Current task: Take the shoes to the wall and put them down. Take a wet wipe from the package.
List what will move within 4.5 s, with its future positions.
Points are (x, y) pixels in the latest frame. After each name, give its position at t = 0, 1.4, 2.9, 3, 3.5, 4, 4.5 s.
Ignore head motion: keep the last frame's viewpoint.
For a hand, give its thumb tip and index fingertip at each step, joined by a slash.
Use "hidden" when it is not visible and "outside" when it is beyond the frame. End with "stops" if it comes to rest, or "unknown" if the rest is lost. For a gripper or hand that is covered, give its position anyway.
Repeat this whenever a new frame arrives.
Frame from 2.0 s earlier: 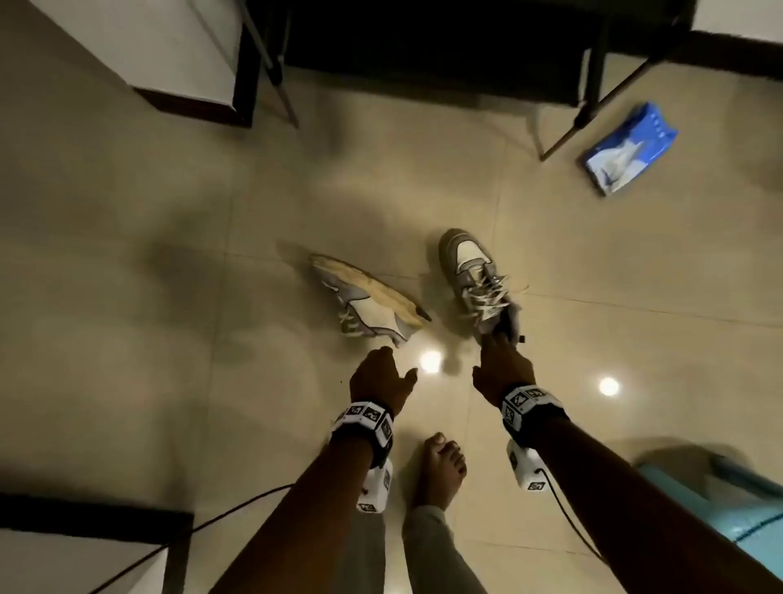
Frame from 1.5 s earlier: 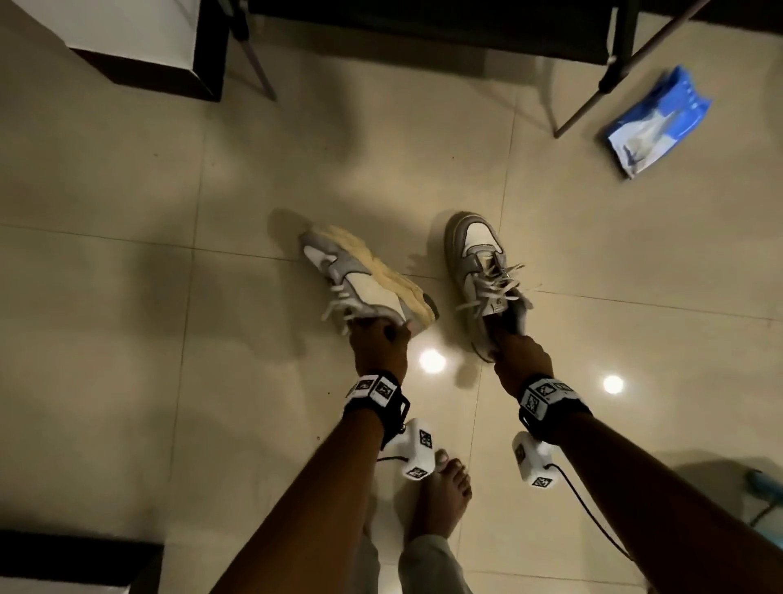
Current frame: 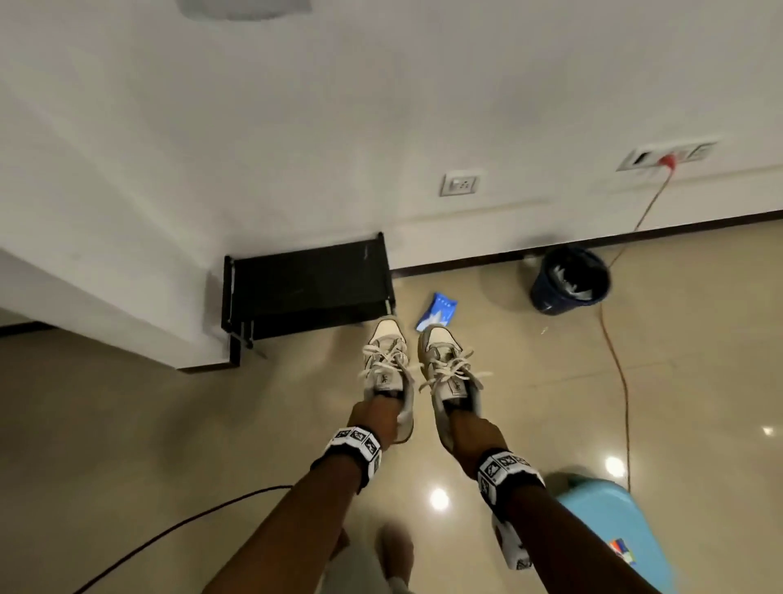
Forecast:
grey and white sneaker: (388, 374) (474, 304) (474, 322) (476, 322) (473, 316) stops
grey and white sneaker: (449, 380) (504, 300) (496, 317) stops
left hand: (392, 421)/(395, 412) (483, 319)/(481, 317) (490, 344)/(484, 335) (492, 339)/(484, 329) (433, 334)/(427, 322) (428, 332)/(426, 327) (431, 333)/(430, 329)
right hand: (449, 427)/(451, 418) (513, 326)/(508, 319) (501, 344)/(502, 338) (499, 335)/(498, 330) (437, 324)/(432, 321) stops

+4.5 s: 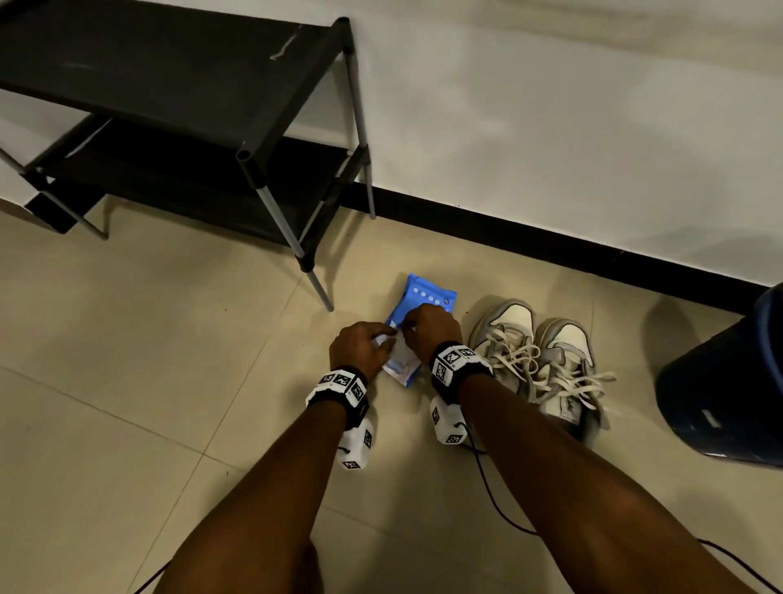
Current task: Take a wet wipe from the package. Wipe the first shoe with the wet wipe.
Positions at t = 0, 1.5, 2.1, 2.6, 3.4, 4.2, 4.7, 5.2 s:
grey and white sneaker: (566, 380) (566, 380) (566, 380) (566, 380) (566, 380) (557, 398) (604, 454) (621, 490)
blue wet wipe package: (414, 325) (430, 308) (413, 336) stops
white wet wipe: hidden (461, 306) (602, 463) (613, 498) (643, 516) (700, 530) (738, 529) (722, 549)
left hand: (391, 339)/(393, 330) (425, 353)/(425, 329) (596, 454)/(580, 450) (607, 474)/(601, 478) (617, 541)/(628, 500) (570, 518)/(566, 452) outside/(669, 479) outside/(695, 488)
right hand: (407, 328)/(405, 328) (495, 295)/(486, 289) (667, 436)/(636, 420) (650, 515)/(647, 487) (637, 544)/(657, 504) (693, 528)/(690, 507) (730, 548)/(743, 521) (729, 589)/(733, 540)

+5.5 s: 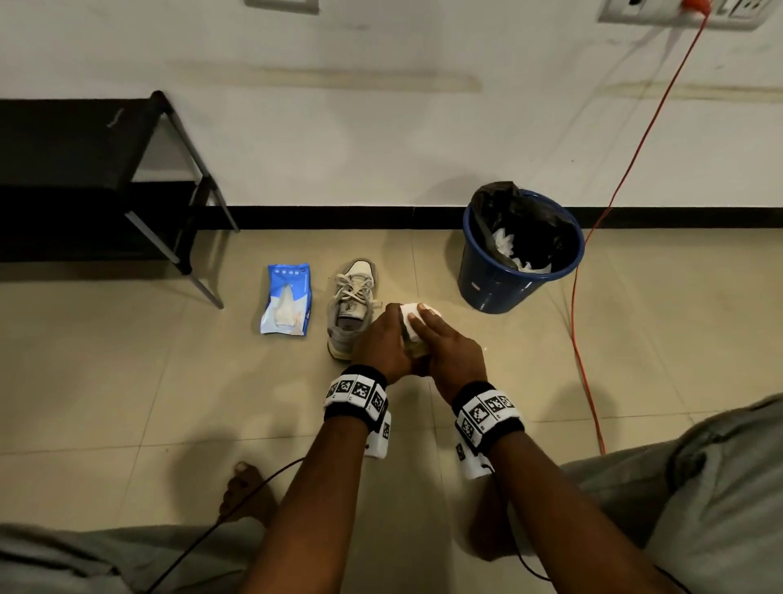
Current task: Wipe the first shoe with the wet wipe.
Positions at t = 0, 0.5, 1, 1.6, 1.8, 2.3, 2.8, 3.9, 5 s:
grey and white sneaker: (414, 339) (421, 347) (429, 342) (424, 333) (423, 331) (427, 342) (413, 358) (419, 368) (394, 368)
white wet wipe: (412, 318) (428, 319) (439, 331) (446, 332) (442, 333) (435, 324) (424, 325) (434, 340) (394, 350)
left hand: (435, 371)/(409, 318) (441, 375)/(418, 326) (442, 361)/(418, 318) (447, 354)/(395, 297) (442, 346)/(392, 294) (443, 367)/(399, 305) (435, 391)/(402, 322) (422, 402)/(398, 330) (384, 410)/(383, 333)
right hand: (416, 367)/(415, 318) (427, 373)/(425, 326) (451, 383)/(432, 341) (457, 386)/(436, 343) (458, 381)/(435, 342) (443, 364)/(430, 329) (421, 375)/(416, 335) (444, 344)/(436, 330) (405, 370)/(395, 356)

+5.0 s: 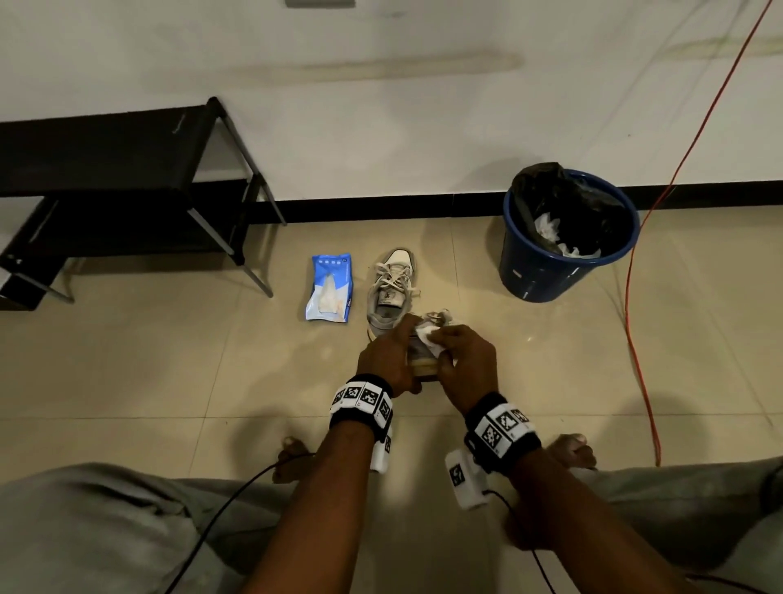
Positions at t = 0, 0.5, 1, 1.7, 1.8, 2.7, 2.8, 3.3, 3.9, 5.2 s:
grey and white sneaker: (425, 348) (445, 335) (433, 329) (437, 318) (437, 316) (419, 338) (415, 340) (422, 334) (424, 325) (431, 332)
white wet wipe: (429, 334) (440, 334) (461, 320) (436, 328) (433, 327) (425, 323) (411, 329) (433, 333) (428, 338) (442, 336)
left hand: (420, 393)/(420, 319) (444, 371)/(445, 316) (436, 375)/(425, 303) (436, 339)/(433, 295) (437, 345)/(435, 296) (433, 373)/(412, 315) (431, 374)/(410, 314) (438, 367)/(415, 305) (437, 352)/(414, 302) (430, 323)/(407, 292)
right hand: (440, 354)/(431, 340) (444, 341)/(440, 329) (468, 354)/(454, 339) (449, 345)/(436, 325) (456, 346)/(442, 328) (433, 342)/(428, 328) (418, 344)/(415, 331) (436, 342)/(427, 323) (446, 349)/(439, 336) (451, 345)/(451, 333)

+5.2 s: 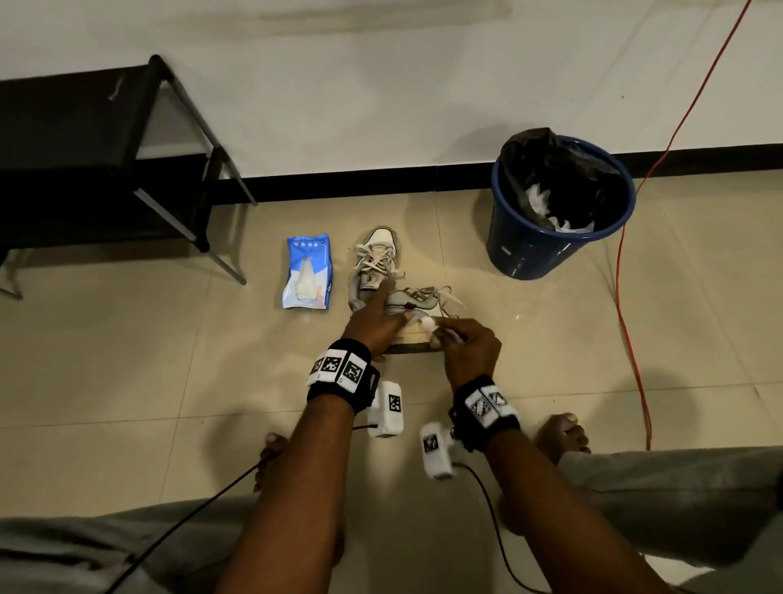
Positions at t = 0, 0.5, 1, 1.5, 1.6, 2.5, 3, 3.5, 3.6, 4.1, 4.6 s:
grey and white sneaker: (416, 318) (404, 326) (410, 324) (411, 325) (411, 323) (418, 325) (418, 324) (420, 320) (419, 320) (411, 337) (430, 362)
white wet wipe: (428, 323) (400, 314) (419, 302) (439, 321) (414, 318) (406, 348) (438, 345) (404, 343) (406, 335) (438, 337) (450, 340)
left hand: (414, 309)/(389, 276) (423, 347)/(368, 290) (405, 308)/(372, 283) (398, 311)/(369, 286) (402, 311)/(373, 284) (394, 314)/(367, 291) (402, 310)/(369, 285) (402, 305)/(367, 280) (395, 308)/(365, 283) (408, 340)/(370, 320) (430, 383)/(393, 357)
right hand: (439, 332)/(438, 319) (421, 324)/(413, 312) (423, 314)/(422, 304) (436, 327)/(434, 317) (421, 332)/(418, 323) (419, 358)/(414, 354) (451, 353)/(442, 348) (409, 346)/(406, 341) (419, 342)/(415, 337) (441, 342)/(444, 331) (452, 344)/(452, 335)

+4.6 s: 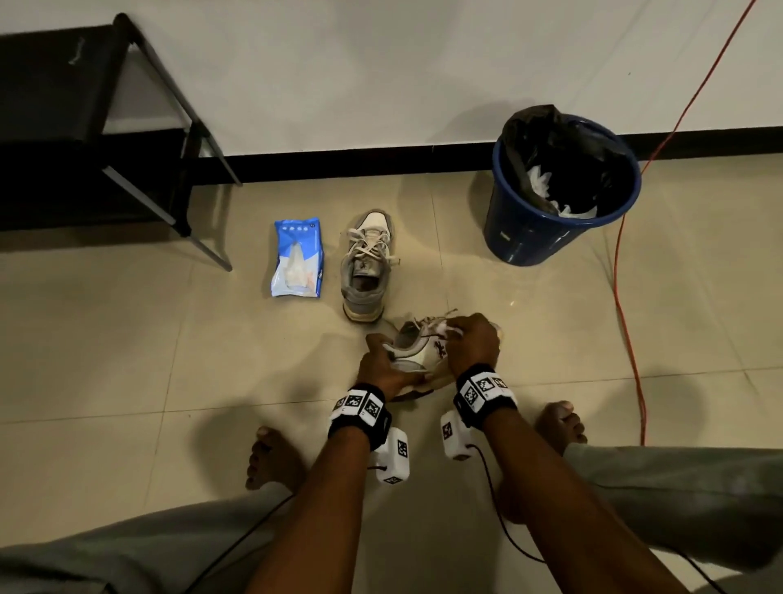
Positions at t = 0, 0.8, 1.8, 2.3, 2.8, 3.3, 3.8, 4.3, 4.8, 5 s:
grey and white sneaker: (427, 353) (430, 346) (436, 337) (438, 338) (441, 334) (435, 336) (435, 352) stops
white wet wipe: (448, 329) (437, 339) (463, 325) (456, 346) (443, 360) (455, 349) (447, 364) (458, 341) stops
left hand: (427, 374)/(389, 348) (441, 379)/(394, 344) (441, 351)/(392, 324) (429, 336)/(389, 327) (432, 331)/(391, 324) (427, 330)/(391, 333) (416, 361)/(395, 342) (418, 340)/(394, 357) (413, 338)/(394, 358) (408, 335)/(398, 351)
right hand: (449, 334)/(449, 325) (437, 346)/(434, 337) (477, 338)/(470, 328) (458, 351)/(451, 347) (457, 368)/(445, 367) (464, 362)/(457, 360) (446, 370)/(445, 361) (458, 345)/(459, 343) (446, 377)/(438, 367) (469, 349)/(471, 343)

